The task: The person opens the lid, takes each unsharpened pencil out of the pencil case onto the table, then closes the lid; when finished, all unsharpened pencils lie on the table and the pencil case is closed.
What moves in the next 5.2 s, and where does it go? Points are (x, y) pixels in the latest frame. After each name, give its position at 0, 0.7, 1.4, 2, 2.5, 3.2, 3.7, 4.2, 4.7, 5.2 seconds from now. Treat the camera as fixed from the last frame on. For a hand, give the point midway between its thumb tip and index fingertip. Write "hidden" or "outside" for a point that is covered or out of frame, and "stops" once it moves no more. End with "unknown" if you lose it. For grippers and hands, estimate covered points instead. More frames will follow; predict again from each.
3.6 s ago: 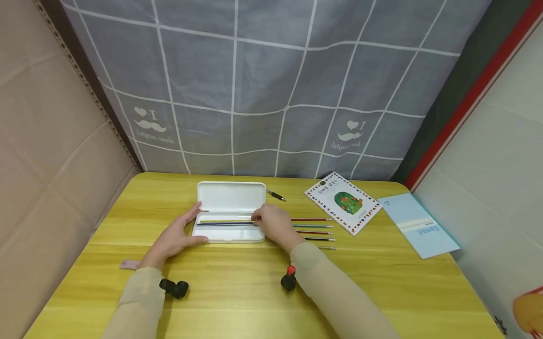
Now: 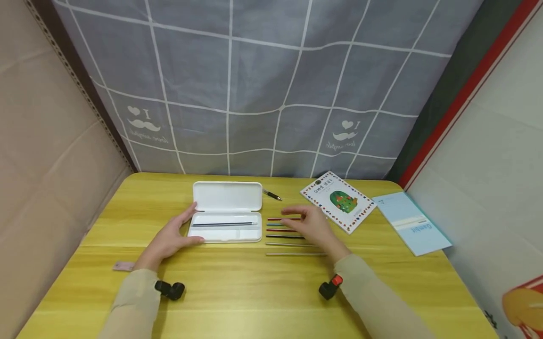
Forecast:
dark blue pencil: (225, 224) (225, 224) (226, 223) (240, 213) (282, 240) (300, 265) stops
right hand: (281, 219) (249, 222) (247, 223) (267, 219) (309, 243) (326, 268) (326, 267) (322, 255) (280, 224) (247, 224)

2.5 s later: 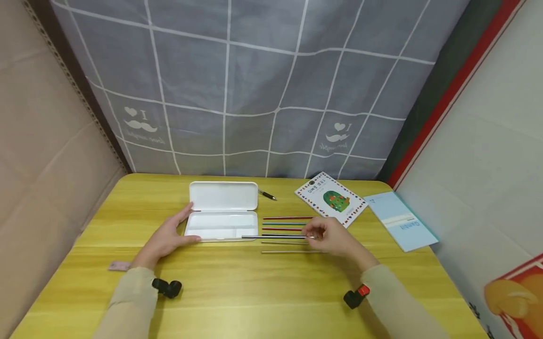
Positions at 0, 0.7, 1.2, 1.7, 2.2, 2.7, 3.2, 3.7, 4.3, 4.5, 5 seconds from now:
dark blue pencil: (278, 237) (295, 262) stops
teal pencil: hidden hidden hidden hidden hidden hidden (224, 224) (223, 225) (226, 219) (229, 221) (254, 218)
right hand: (304, 240) (321, 265) (320, 263) (316, 252) (276, 222) (244, 223) (243, 226) (242, 226) (245, 223) (248, 220) (279, 220)

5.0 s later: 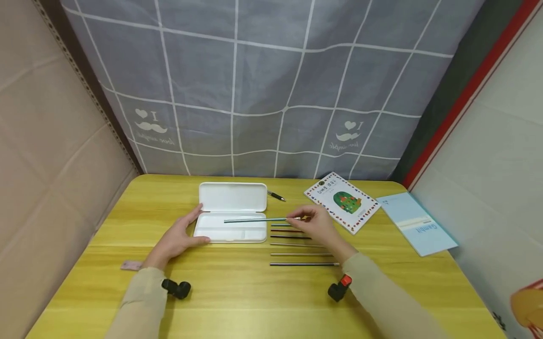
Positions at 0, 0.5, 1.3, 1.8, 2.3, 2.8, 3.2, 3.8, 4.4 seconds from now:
white pencil case: (232, 215) (232, 215) (232, 215) (232, 215) (232, 215) (231, 214) (231, 215) (229, 224) (229, 226)
teal pencil: (261, 219) (299, 251) (302, 273) stops
right hand: (287, 221) (326, 255) (327, 277) (327, 274) (307, 223) (260, 201) (258, 203) (251, 234) (254, 237)

